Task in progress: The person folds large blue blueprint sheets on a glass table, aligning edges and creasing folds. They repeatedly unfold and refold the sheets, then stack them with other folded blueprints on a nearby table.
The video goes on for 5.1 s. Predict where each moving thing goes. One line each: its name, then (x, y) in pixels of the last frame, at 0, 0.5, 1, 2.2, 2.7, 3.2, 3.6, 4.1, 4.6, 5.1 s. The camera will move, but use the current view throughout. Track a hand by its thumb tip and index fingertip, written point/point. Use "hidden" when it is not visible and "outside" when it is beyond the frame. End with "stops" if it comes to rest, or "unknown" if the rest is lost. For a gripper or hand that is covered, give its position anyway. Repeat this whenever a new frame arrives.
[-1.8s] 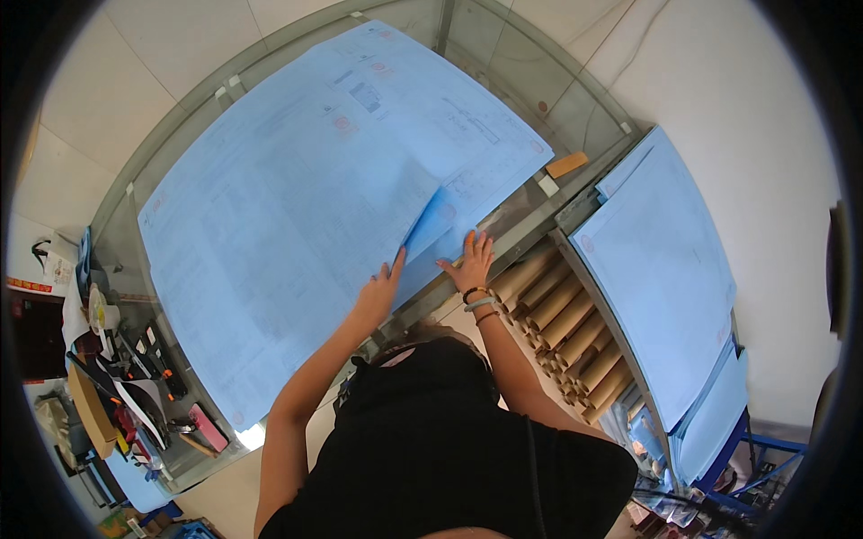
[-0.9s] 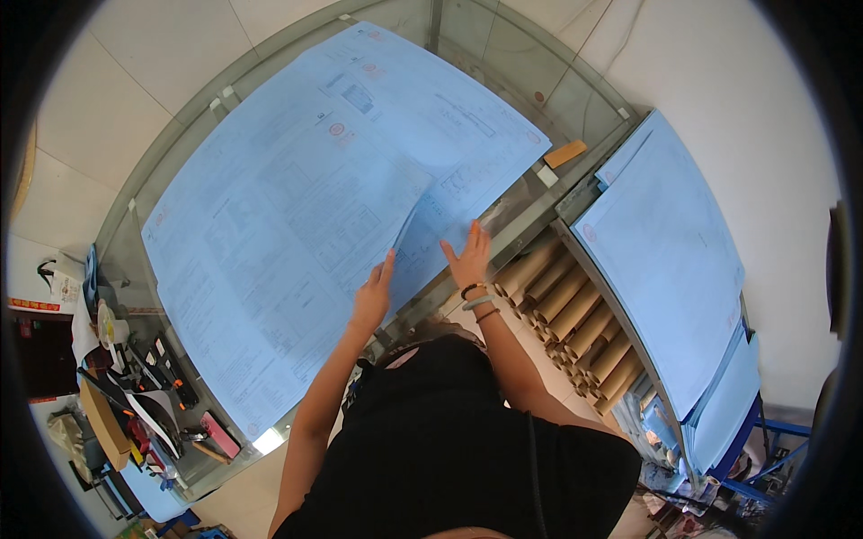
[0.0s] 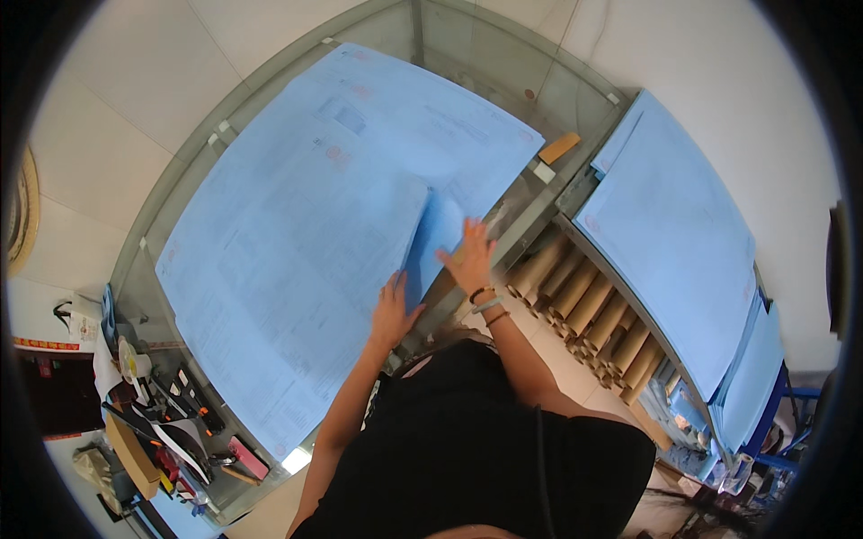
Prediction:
blue blueprint sheets with red stamps: (290, 276) (292, 272) (288, 272) (287, 273) (284, 269) (270, 274) (268, 263) (268, 266) (262, 276) (206, 235)
blue floor-plan blueprint sheet: hidden hidden hidden hidden hidden (430, 233) (429, 247) (438, 247) (405, 218) (366, 130)
left hand: (419, 306)/(402, 274) (421, 311)/(404, 276) (411, 301)/(404, 272) (394, 299)/(404, 274) (374, 289)/(381, 258) (365, 287)/(361, 257) (369, 287)/(365, 258) (373, 288)/(369, 260) (342, 282)/(341, 250) (171, 261)/(164, 220)
right hand: (442, 252)/(473, 220) (432, 256)/(450, 234) (442, 268)/(449, 258) (455, 258)/(470, 239) (385, 256)/(391, 258) (454, 253)/(476, 230) (471, 251)/(479, 240) (416, 262)/(432, 235) (373, 267)/(382, 262) (389, 53)/(382, 55)

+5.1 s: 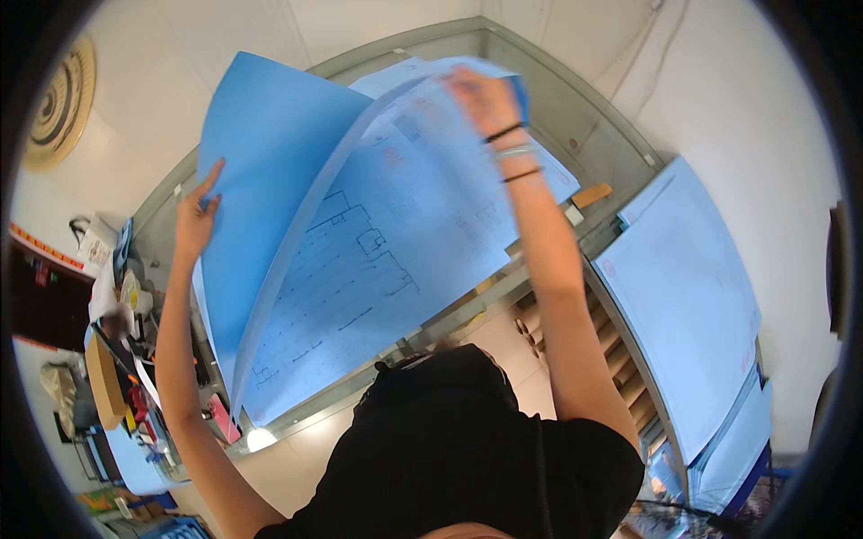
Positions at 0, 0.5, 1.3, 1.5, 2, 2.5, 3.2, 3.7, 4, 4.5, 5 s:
blue blueprint sheets with red stamps: (256, 189) (249, 264) (252, 270) (252, 269) (260, 276) (259, 272) (221, 284) (194, 243) (283, 274) (335, 252) (340, 247)
blue floor-plan blueprint sheet: (425, 135) (552, 166) (428, 195) (438, 192) (437, 194) (439, 198) (417, 201) (359, 227) (418, 225) hidden hidden
left hand: (215, 202)/(222, 162) (180, 252)/(169, 231) (192, 274)/(178, 257) (187, 275)/(172, 259) (199, 301)/(187, 290) (197, 300)/(187, 289) (141, 255)/(121, 237) (184, 145)/(194, 94) (363, 222)/(377, 199) (432, 288)/(452, 269) (447, 285)/(464, 262)
right hand: (460, 72)/(454, 72) (533, 230)/(535, 208) (478, 237)/(495, 226) (518, 227)/(547, 226) (501, 226)/(541, 217) (523, 221)/(525, 228) (475, 218)/(473, 214) (393, 306)/(386, 309) (432, 285)/(431, 286) (430, 287)/(424, 290) (421, 298)/(423, 284)

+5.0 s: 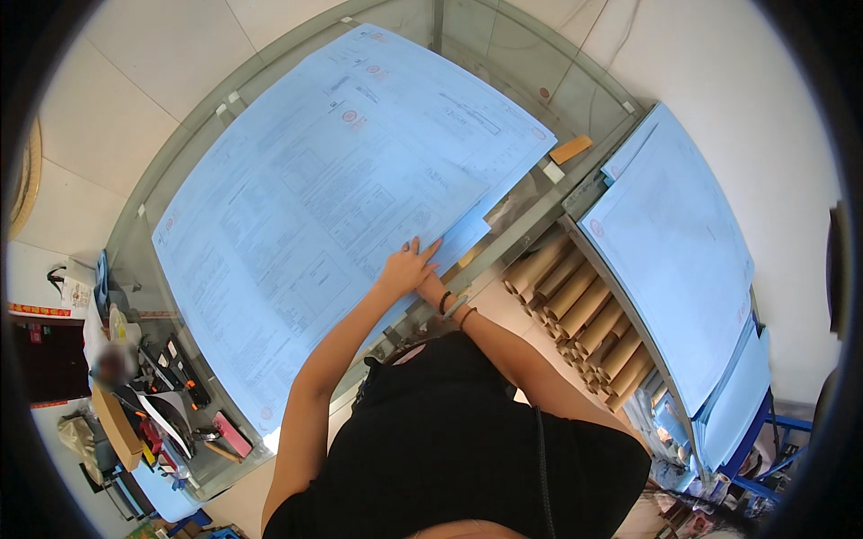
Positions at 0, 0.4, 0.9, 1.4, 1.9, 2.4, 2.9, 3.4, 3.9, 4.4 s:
blue blueprint sheets with red stamps: (307, 243) (289, 243) (287, 247) (284, 245) (289, 243) (292, 244) (312, 249) (303, 252) (314, 253) (304, 246)
left hand: (425, 263)/(439, 237) (389, 281)/(401, 246) (387, 287)/(406, 252) (416, 284)/(401, 251) (416, 291)/(400, 254) (393, 273)/(392, 255) (405, 316)/(409, 304) (328, 385)/(357, 390) (261, 439)/(265, 429) (224, 371)/(220, 369)
right hand: (400, 278)/(401, 263) (444, 255)/(471, 226) (445, 252)/(474, 228) (440, 240)/(437, 247) (450, 235)/(451, 248) (471, 234)/(463, 245) (511, 196)/(490, 200) (440, 201)/(436, 191) (480, 213)/(471, 198) (449, 154)/(452, 141)

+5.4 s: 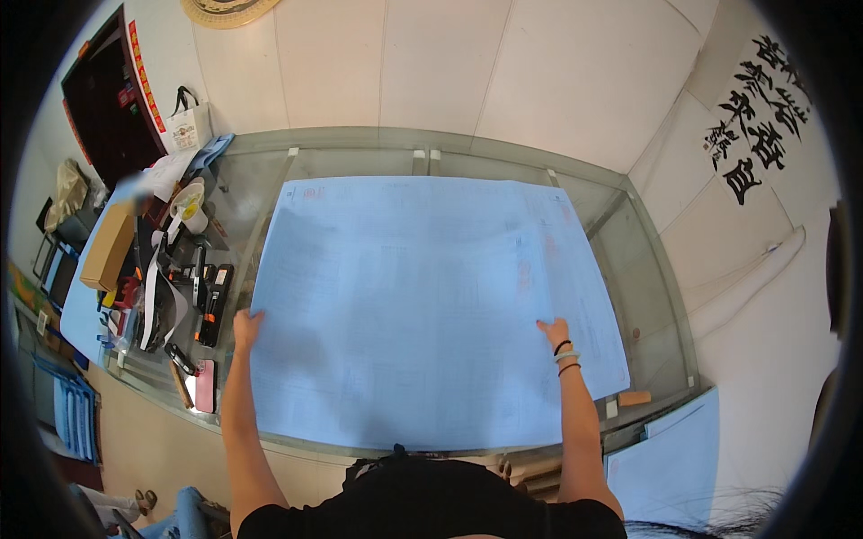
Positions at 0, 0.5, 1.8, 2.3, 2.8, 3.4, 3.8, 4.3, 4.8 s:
blue blueprint sheets with red stamps: (401, 317) (427, 271) (508, 361) (460, 386) (464, 397) (660, 415) (660, 492) (646, 501) (645, 486)
left hand: (261, 313)/(256, 314) (178, 266)/(182, 259) (262, 292)/(257, 305) (349, 320)/(336, 328) (346, 332)/(338, 337) (554, 304)/(555, 289) (421, 396)/(436, 367) (362, 404)/(373, 377) (331, 403)/(314, 377)
right hand: (535, 320)/(545, 323) (633, 314)/(635, 302) (651, 366)/(652, 371) (529, 387)/(531, 376) (522, 420)/(536, 412) (653, 501)/(652, 495) outside (620, 537)/outside (588, 417)/(600, 412)

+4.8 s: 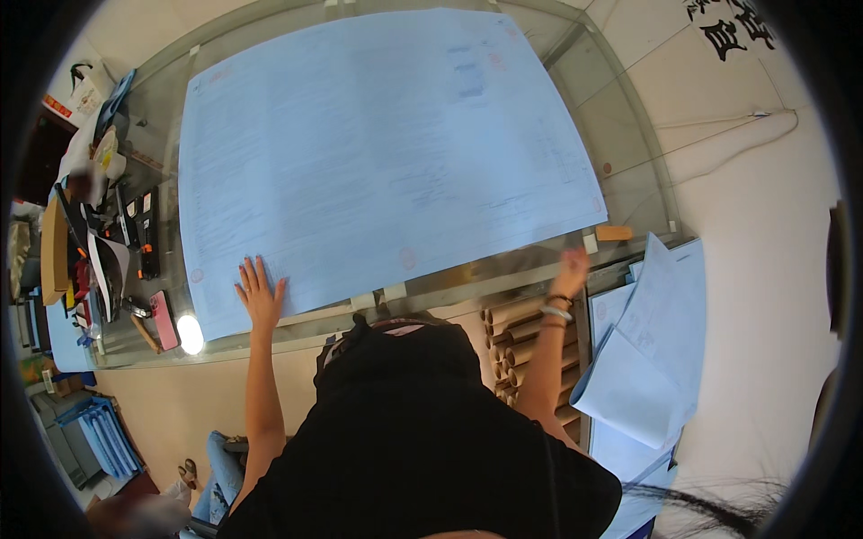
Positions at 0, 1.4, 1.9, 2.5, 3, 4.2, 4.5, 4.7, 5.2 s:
blue text-covered blueprint sheets: (378, 162) (365, 160) (377, 166) (342, 164) (254, 168) (296, 159) stops
left hand: (286, 277)/(262, 254) (206, 307)/(212, 302) (264, 243)/(233, 240) (211, 238)/(203, 243) (249, 299)/(252, 309) (275, 298)/(279, 317) stops
right hand: (573, 260)/(587, 255) (518, 201)/(515, 201) (513, 246)/(501, 237) (418, 262)/(419, 258) (358, 210)/(369, 196) (406, 229)/(411, 210) (401, 235)/(409, 223) (401, 238)/(410, 224) (394, 231)/(402, 223)

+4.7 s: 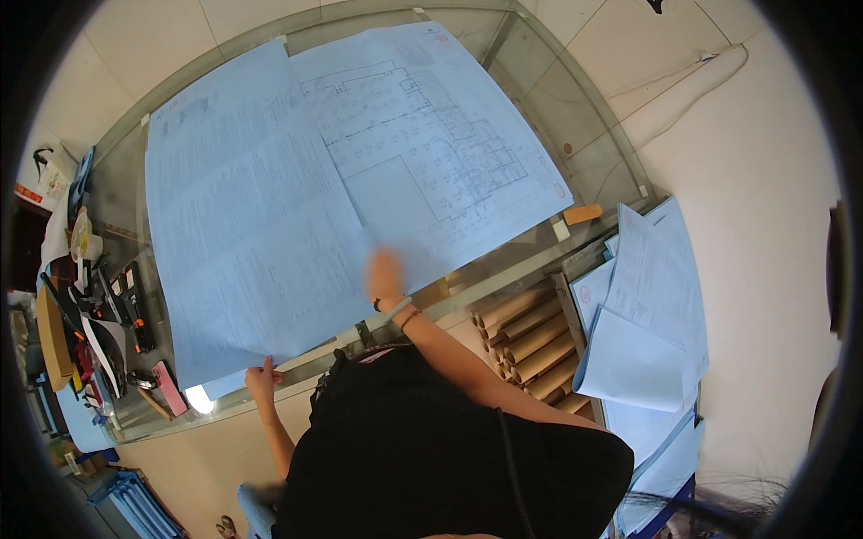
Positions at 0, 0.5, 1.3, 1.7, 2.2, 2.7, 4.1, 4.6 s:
blue text-covered blueprint sheets: (254, 216) (254, 217) (251, 225) (313, 209) (326, 203) (326, 207) (325, 205) (319, 194)
left hand: (269, 356)/(275, 371) (269, 354)/(276, 369) (254, 362)/(256, 359) (263, 324)/(261, 328) (225, 314)/(226, 305) (226, 314)/(227, 310) (229, 319)/(231, 318) (311, 299)/(309, 295)
right hand: (369, 268)/(374, 252) (359, 263)/(366, 254) (390, 257)/(386, 256) (444, 274)/(440, 266) (467, 278)/(462, 269) (469, 277)/(465, 268) (467, 278)/(463, 270) (422, 278)/(418, 275)

